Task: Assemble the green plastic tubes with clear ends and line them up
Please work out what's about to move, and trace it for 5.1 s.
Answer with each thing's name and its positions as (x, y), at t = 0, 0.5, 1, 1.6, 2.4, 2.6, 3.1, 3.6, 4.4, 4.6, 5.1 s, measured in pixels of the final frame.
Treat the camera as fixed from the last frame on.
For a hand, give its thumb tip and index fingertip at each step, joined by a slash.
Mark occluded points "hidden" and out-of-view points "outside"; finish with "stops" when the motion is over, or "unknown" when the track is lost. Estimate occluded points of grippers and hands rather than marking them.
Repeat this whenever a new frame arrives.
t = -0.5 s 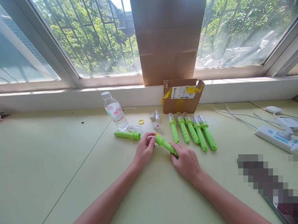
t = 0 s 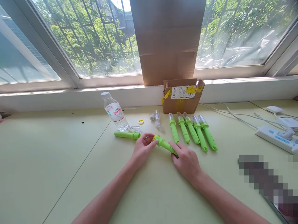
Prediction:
left hand: (159, 141)/(154, 137) (159, 143)/(153, 139) (158, 142)/(153, 141) (160, 144)/(154, 142) (161, 147)/(153, 143) (161, 147)/(153, 144) (162, 148)/(153, 142) (161, 146)/(153, 142) stops
right hand: (176, 153)/(169, 144) (178, 151)/(169, 144) (178, 150)/(169, 144) (178, 152)/(169, 144) (177, 152)/(168, 143) (176, 152)/(168, 143) (175, 151)/(168, 142) (174, 151)/(168, 142) (170, 153)/(166, 148) stops

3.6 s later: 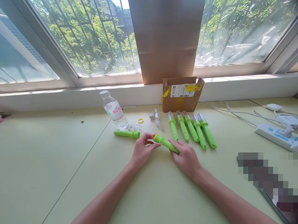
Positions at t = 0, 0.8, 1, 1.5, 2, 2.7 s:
right hand: (174, 150)/(168, 141) (170, 151)/(166, 146) (169, 152)/(169, 143) (169, 150)/(168, 148) (170, 149)/(169, 151) (170, 147)/(169, 148)

